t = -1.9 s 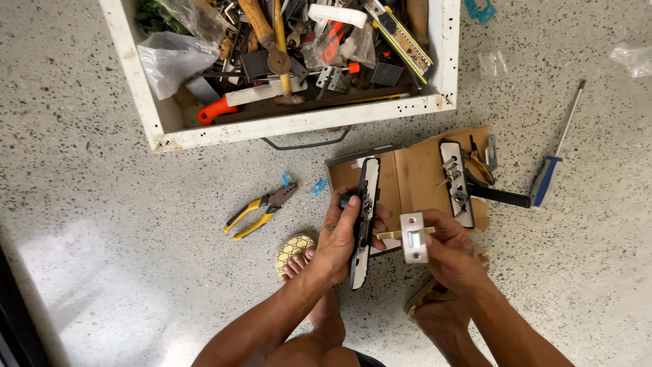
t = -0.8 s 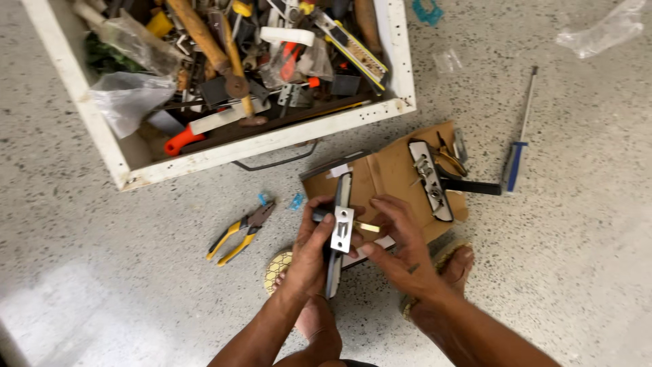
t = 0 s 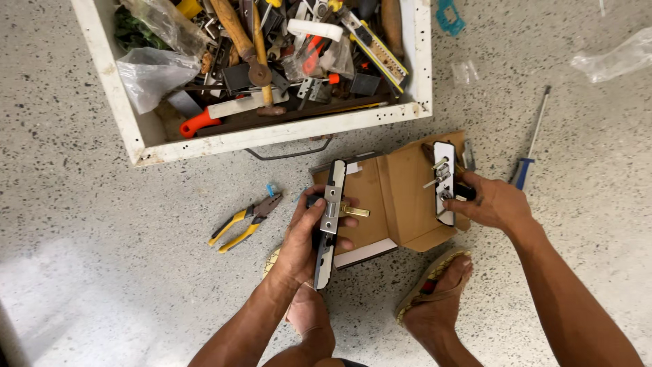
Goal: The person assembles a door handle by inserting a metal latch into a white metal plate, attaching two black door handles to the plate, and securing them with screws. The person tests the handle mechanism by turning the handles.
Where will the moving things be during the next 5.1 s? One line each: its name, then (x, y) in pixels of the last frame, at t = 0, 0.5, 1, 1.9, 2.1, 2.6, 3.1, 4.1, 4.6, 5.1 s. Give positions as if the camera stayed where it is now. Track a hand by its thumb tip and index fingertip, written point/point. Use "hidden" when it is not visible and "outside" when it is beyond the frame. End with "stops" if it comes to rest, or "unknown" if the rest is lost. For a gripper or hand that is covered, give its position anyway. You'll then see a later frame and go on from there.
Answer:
black lever handle plate with thumb turn: (327, 226) (330, 230) (322, 235) (324, 242) (323, 243) (323, 241) (323, 243) (325, 244) (331, 243) (332, 238)
black lever handle plate with key cylinder and posts: (445, 185) (450, 217) (406, 230) (384, 239) (385, 237) (383, 238) (386, 239) (385, 242) (394, 236) (399, 232)
left hand: (320, 198)/(330, 186) (319, 202)/(330, 185) (311, 212)/(315, 192) (311, 217)/(316, 198) (308, 218)/(315, 199) (275, 212)/(318, 194) (275, 212)/(318, 195) (283, 217)/(318, 197) (291, 217)/(321, 201) (296, 211)/(324, 199)
right hand: (445, 207)/(464, 178) (411, 212)/(431, 180) (380, 223)/(402, 201) (372, 226)/(397, 221) (372, 226)/(397, 222) (371, 226)/(395, 221) (372, 226)/(398, 221) (371, 228)/(396, 224) (374, 227)/(396, 217) (375, 223)/(399, 213)

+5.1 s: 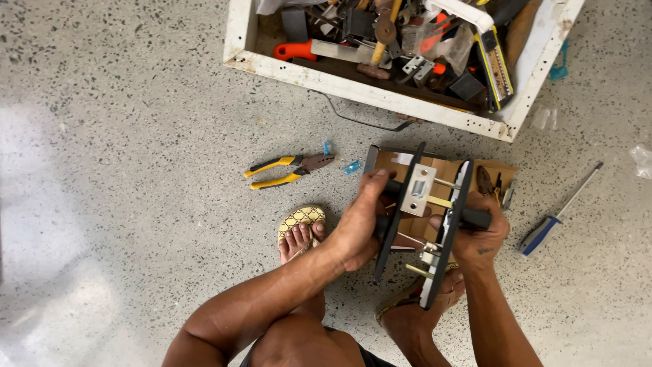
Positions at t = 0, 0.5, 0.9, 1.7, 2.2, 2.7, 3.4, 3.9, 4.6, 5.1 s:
black lever handle plate with thumb turn: (397, 212) (393, 209) (401, 212) (416, 194) (411, 200) (392, 212) (387, 204) (395, 210) (361, 197) (424, 162)
black lever handle plate with key cylinder and posts: (448, 232) (439, 231) (447, 232) (458, 238) (458, 239) (437, 231) (423, 219) (421, 222) (389, 201) (436, 164)
silver latch with brass spindle: (419, 190) (411, 190) (423, 193) (443, 202) (434, 200) (416, 196) (407, 188) (420, 200) (374, 170) (450, 168)
left hand: (382, 173)/(397, 175) (372, 169)/(394, 167) (402, 187)/(397, 172) (419, 202)/(402, 168) (424, 208)/(402, 171) (397, 186)/(397, 172) (390, 179)/(385, 164) (400, 187)/(397, 174) (368, 184)/(384, 152) (422, 200)/(401, 140)
right hand: (431, 215)/(460, 215) (433, 216)/(461, 224) (438, 217)/(463, 226) (446, 212)/(463, 205) (451, 211)/(465, 206) (451, 213)/(456, 220) (437, 225)/(446, 197) (430, 224)/(448, 204) (485, 212)/(489, 184) (391, 214)/(432, 178)

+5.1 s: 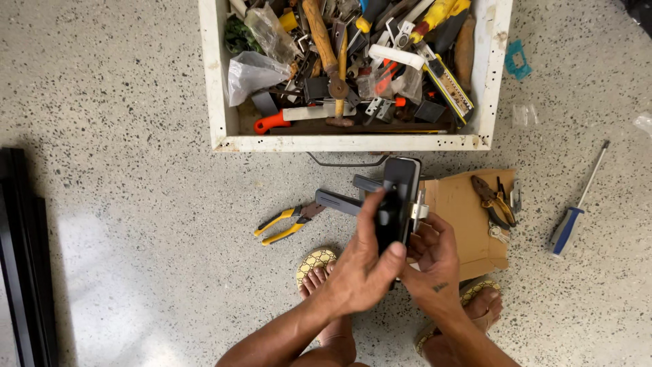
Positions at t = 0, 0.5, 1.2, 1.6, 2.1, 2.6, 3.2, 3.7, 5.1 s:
black lever handle plate with thumb turn: (395, 209) (387, 235) (324, 236) (322, 233) (365, 243) (371, 248) (390, 245) (397, 245) (433, 229)
black lever handle plate with key cylinder and posts: (413, 204) (374, 212) (314, 206) (310, 202) (359, 207) (369, 213) (381, 215) (387, 214) (419, 207)
silver latch with brass spindle: (420, 210) (409, 221) (347, 224) (344, 221) (387, 234) (396, 240) hidden hidden (422, 225)
rusty pliers with dark yellow-black grips: (493, 201) (493, 201) (493, 201) (495, 203) (470, 238) (435, 253) stops
long black screw: hidden hidden hidden hidden (521, 190) (533, 187) (484, 203) (431, 220) hidden
left hand: (398, 247)/(373, 191) (379, 255)/(369, 208) (330, 246)/(321, 205) (328, 239)/(317, 202) (374, 250)/(362, 210) (381, 258)/(369, 217) (396, 255)/(382, 212) (403, 254)/(390, 212) (414, 242)/(414, 201)
right hand: (387, 257)/(419, 213) (389, 271)/(402, 221) (504, 234)/(504, 225) (481, 201)/(512, 185) (452, 239)/(472, 220) (521, 181)/(526, 172) (538, 160)/(544, 160) (438, 229)/(442, 218) (466, 223)/(473, 208)

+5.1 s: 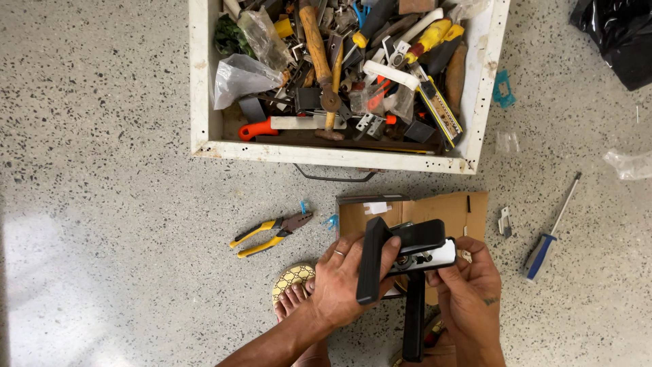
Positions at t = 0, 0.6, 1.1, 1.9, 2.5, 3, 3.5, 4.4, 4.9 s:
black lever handle plate with thumb turn: (413, 263) (413, 261) (406, 255) (402, 264) (403, 260) (399, 262) (389, 262) (373, 239) (348, 240)
black lever handle plate with key cylinder and posts: (399, 241) (396, 238) (388, 236) (385, 243) (387, 239) (382, 239) (370, 241) (343, 232) (323, 230)
silver latch with brass spindle: (401, 260) (398, 258) (396, 245) (393, 252) (394, 249) (391, 251) (378, 250) (357, 235) (330, 229)
left hand: (392, 277)/(395, 235) (393, 277)/(387, 228) (401, 273)/(379, 221) (392, 282)/(376, 230) (394, 278)/(378, 228) (391, 277)/(373, 231) (391, 281)/(371, 231) (365, 251)/(366, 232) (361, 257)/(362, 233)
right hand: (446, 258)/(453, 242) (448, 264)/(461, 255) (433, 259)/(439, 262) (434, 257)/(448, 240) (432, 257)/(444, 238) (421, 260)/(438, 238) (450, 260)/(443, 245) (363, 290)/(382, 253) (457, 218)/(464, 208)

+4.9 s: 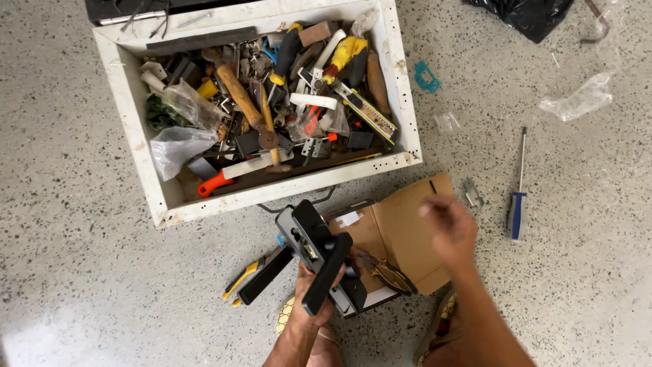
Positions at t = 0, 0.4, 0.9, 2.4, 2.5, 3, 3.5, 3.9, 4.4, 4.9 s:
black lever handle plate with thumb turn: (329, 255) (318, 258) (321, 256) (342, 244) (342, 244) (343, 246) (356, 247) (355, 247) (357, 252) (358, 253)
black lever handle plate with key cylinder and posts: (304, 253) (297, 258) (295, 254) (318, 251) (317, 250) (321, 252) (331, 254) stops
silver latch with brass spindle: (310, 250) hidden hidden (323, 234) (324, 234) (332, 238) (340, 241) (338, 240) (341, 247) (343, 246)
long black screw: hidden hidden (307, 219) (334, 201) (336, 201) (336, 202) (357, 209) (354, 209) (361, 214) (362, 218)
long black screw: (433, 187) (437, 189) (366, 296) (380, 279) (378, 282) (380, 284) (386, 290) (382, 288) (386, 294) hidden
left hand: (345, 267)/(341, 244) (312, 266)/(329, 224) (321, 267)/(340, 246) (354, 253)/(352, 241) (354, 255)/(350, 241) (346, 250)/(358, 241) (369, 270)/(369, 250) (366, 266)/(369, 252) stops
right hand: (420, 204)/(424, 192) (433, 184)/(438, 182) (375, 297)/(383, 285) (392, 286)/(391, 268) (389, 286)/(389, 274) (387, 295)/(392, 278) (392, 282)/(403, 290) (386, 282)/(399, 284) (386, 284)/(397, 284) (390, 288)/(393, 265)

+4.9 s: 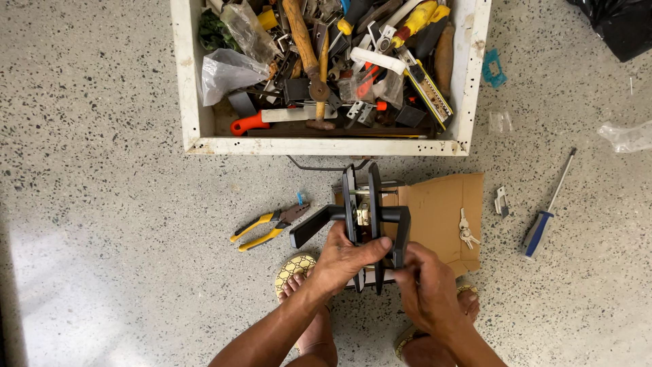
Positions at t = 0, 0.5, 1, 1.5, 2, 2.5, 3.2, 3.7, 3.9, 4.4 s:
black lever handle plate with thumb turn: (376, 225) (375, 228) (376, 215) outside outside outside outside outside outside outside
black lever handle plate with key cylinder and posts: (350, 223) (350, 225) (348, 212) (648, 198) outside outside outside outside outside outside
silver latch with brass spindle: (363, 215) (361, 218) (361, 205) outside outside outside outside outside outside outside
long black screw: (389, 192) (388, 194) (387, 177) outside outside outside outside outside outside outside
left hand: (386, 244)/(387, 231) (384, 248)/(386, 239) (383, 229)/(374, 214) outside outside outside outside outside outside outside
right hand: (396, 266)/(406, 246) (394, 275)/(404, 255) (396, 258)/(407, 237) outside outside outside outside outside outside outside

